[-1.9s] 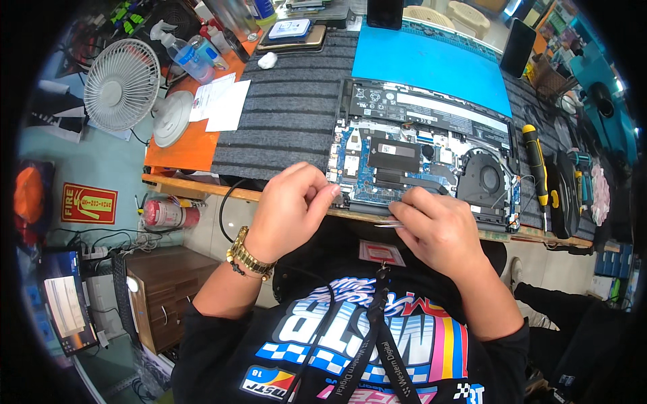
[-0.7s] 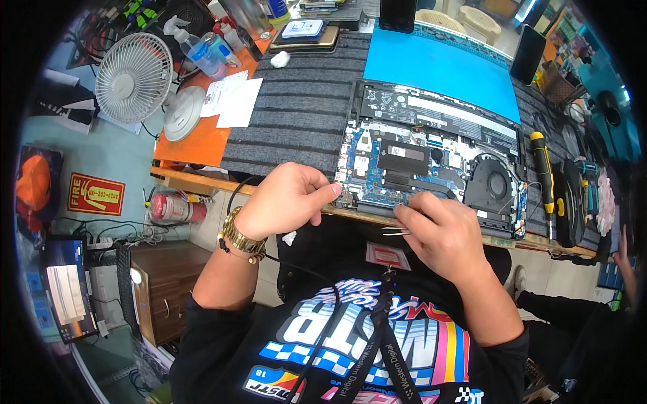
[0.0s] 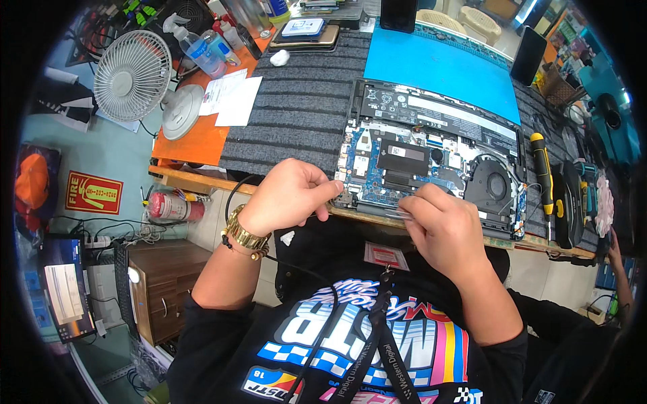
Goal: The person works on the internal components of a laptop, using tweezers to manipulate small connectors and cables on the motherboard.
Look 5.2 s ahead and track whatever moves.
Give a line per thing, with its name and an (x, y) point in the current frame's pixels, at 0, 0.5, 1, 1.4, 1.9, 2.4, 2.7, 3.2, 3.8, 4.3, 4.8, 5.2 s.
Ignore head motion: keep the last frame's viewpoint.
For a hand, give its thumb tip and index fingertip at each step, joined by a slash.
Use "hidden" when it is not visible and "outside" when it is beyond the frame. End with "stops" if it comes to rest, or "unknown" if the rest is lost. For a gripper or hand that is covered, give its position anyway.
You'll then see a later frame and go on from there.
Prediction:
metal tweezers: (401, 214) (399, 217) (476, 233) (518, 241) (522, 236) (514, 225) (515, 229) (517, 232) (517, 231) (517, 231) (515, 250) (513, 248)
thin antenna cable: (498, 157) (498, 157) (498, 157) (498, 157) (498, 157) (498, 157) (488, 176) (468, 206) (479, 227) (465, 218) (472, 235) (467, 251)
left hand: (340, 186)/(329, 203) (338, 186)/(326, 205) (324, 177)/(311, 200) (313, 168)/(301, 193) (321, 150)/(298, 166) (473, 252)/(479, 243) (473, 247)/(496, 238) (486, 230)/(496, 226) (488, 227)/(494, 223) (490, 224)/(500, 220) (488, 223)/(495, 222) (480, 234)/(491, 229)
right hand: (409, 219)/(406, 209) (409, 220)/(406, 210) (468, 269)/(478, 256) (510, 244)/(514, 231) (502, 236)/(502, 238) (494, 236)/(498, 241) (493, 236)/(497, 241) (493, 238)/(497, 240) (493, 237)/(497, 241) (493, 235)/(497, 239) (498, 251)/(503, 248) (498, 248)/(504, 246)

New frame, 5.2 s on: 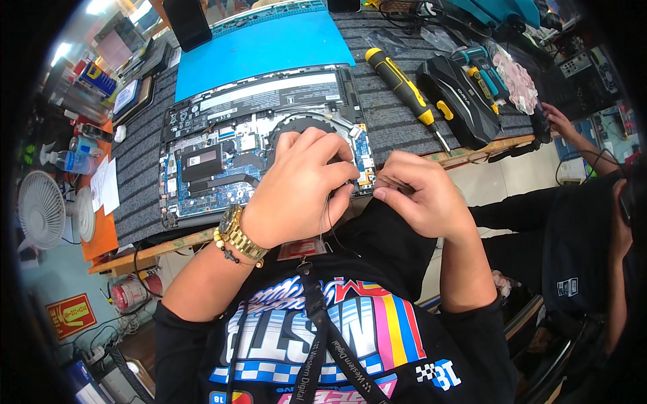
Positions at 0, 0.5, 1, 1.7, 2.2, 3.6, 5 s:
metal tweezers: (397, 184) (393, 158) (385, 167) (388, 166) (387, 169) (399, 184) (397, 185)
thin antenna cable: (330, 217) (328, 218) (330, 218) (331, 223) (337, 221) (337, 203) hidden
left hand: (342, 191)/(350, 180) (346, 200)/(352, 182) (345, 201)/(351, 181) (343, 206)/(354, 189) (342, 209)/(362, 190) (346, 210)/(355, 175) (347, 209)/(365, 187)
right hand: (378, 193)/(384, 187) (375, 183)/(388, 180) (367, 178)/(380, 172) (371, 180)/(378, 184) (372, 186)/(377, 187) (376, 207)/(373, 154) (377, 207)/(372, 158)

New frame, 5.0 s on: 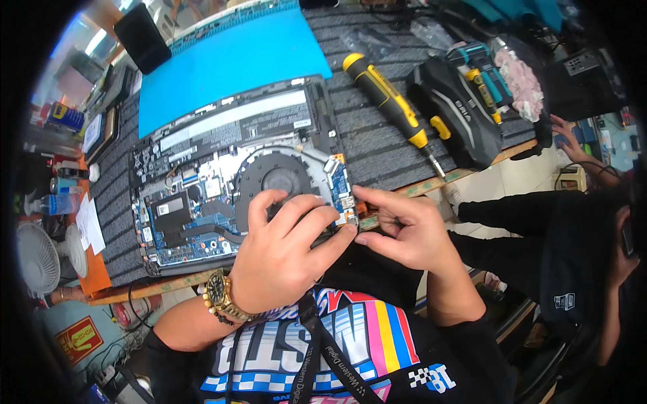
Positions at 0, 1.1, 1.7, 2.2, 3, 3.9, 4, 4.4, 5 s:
opened laptop with exposed motherboard: (237, 177) (237, 177) (237, 177) (237, 177) (237, 177) (218, 176) (220, 175) (229, 169) (213, 172)
metal tweezers: (384, 215) (348, 125) (383, 147) stops
thin antenna cable: hidden (310, 256) (314, 242) (286, 269) hidden hidden hidden hidden hidden
left hand: (328, 250)/(346, 227) (308, 226)/(332, 211) (300, 215)/(319, 199) (298, 237)/(310, 215) (256, 222)/(272, 191) (189, 257)/(137, 221) (189, 257)/(139, 221) (194, 257)/(143, 225) (178, 249)/(131, 219)
right hand: (361, 241)/(355, 187) (358, 144)/(352, 125) (576, 319)/(580, 333) (465, 229)/(488, 200) (352, 220)/(364, 181) (353, 199)/(367, 174) (357, 185)/(367, 170) (376, 131)/(379, 144) (354, 119)/(365, 164)

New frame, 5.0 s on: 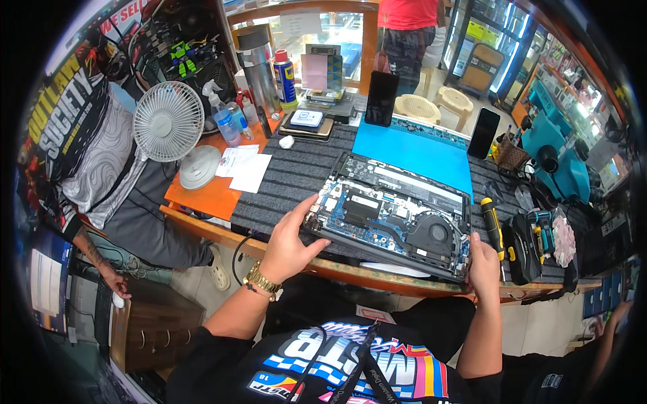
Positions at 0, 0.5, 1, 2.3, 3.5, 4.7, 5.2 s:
opened laptop with exposed motherboard: (393, 215) (396, 211) (403, 202) (406, 206) stops
metal tweezers: (482, 252) (482, 252) (482, 252) (482, 252) (478, 245) (480, 265) (472, 266)
left hand: (327, 242)/(315, 197) (319, 238)/(308, 196) (306, 221)/(303, 183) (347, 201)/(360, 189) (440, 233)/(444, 228) (448, 233)/(445, 230) (444, 227)/(439, 224)
right hand: (475, 231)/(466, 260) (462, 216)/(457, 240) (461, 225)/(466, 232) (583, 333)/(596, 332) (476, 259)/(483, 240) (469, 263)/(471, 253) (459, 262)/(459, 256)

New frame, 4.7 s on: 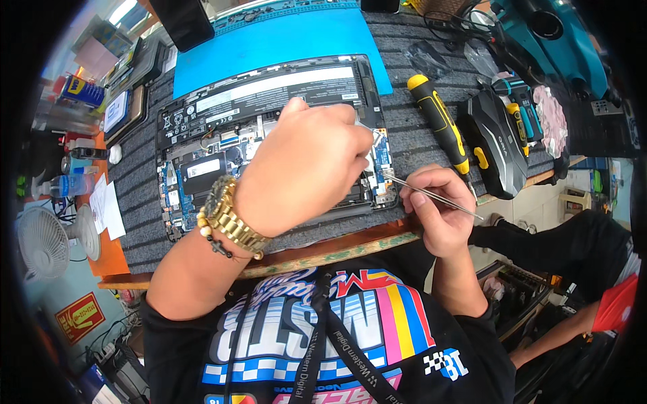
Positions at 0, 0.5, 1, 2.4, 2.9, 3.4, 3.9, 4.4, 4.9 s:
metal tweezers: (432, 196) (418, 201) stops
left hand: (358, 163)/(352, 160) (349, 157)/(339, 155) (348, 160)/(347, 160) (358, 148)/(352, 149) (359, 150)/(359, 149) (358, 150)/(344, 146) (350, 155)/(352, 151) (351, 158)/(346, 155) (355, 152)/(356, 148)
right hand: (412, 195)/(411, 181) (395, 198)/(392, 190) (392, 199)/(388, 193) (391, 200)/(388, 194) (393, 200)/(389, 193) stops

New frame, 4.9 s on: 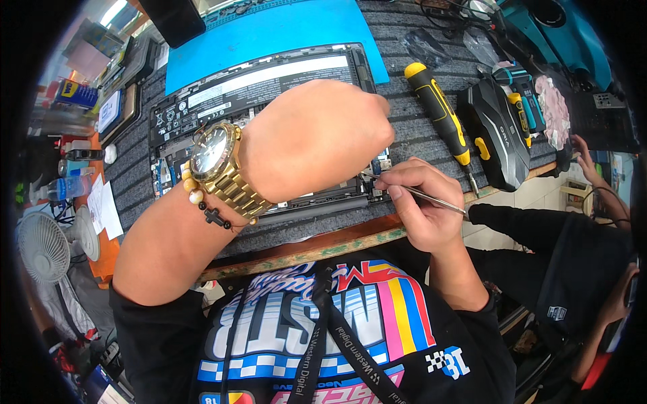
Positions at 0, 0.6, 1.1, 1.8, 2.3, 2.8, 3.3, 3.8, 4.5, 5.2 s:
metal tweezers: (418, 193) (416, 193) (415, 192) (414, 192) (414, 191) (412, 194) (412, 194) (413, 180) (409, 178) (401, 183)
thin antenna cable: (363, 175) (361, 173) (360, 172) (360, 176) (286, 189) (361, 171) (359, 163) (351, 141) (358, 142) (345, 127)
left hand: (351, 144)/(352, 139) (361, 156)/(358, 155) (356, 140)/(353, 140) (358, 141)/(351, 136) (351, 136)/(352, 138) (352, 147)/(353, 139) (353, 131)/(349, 128) (338, 117)/(332, 118) (343, 115)/(344, 114) (326, 105)/(318, 103)
right hand: (391, 187)/(387, 182) (390, 187)/(384, 180) (391, 186)/(385, 180) (391, 186)/(385, 179) (394, 185)/(386, 177) (392, 189)/(385, 180) (390, 188)/(384, 180) (393, 173)/(387, 162) (383, 167)/(378, 155) (376, 172)/(370, 155)

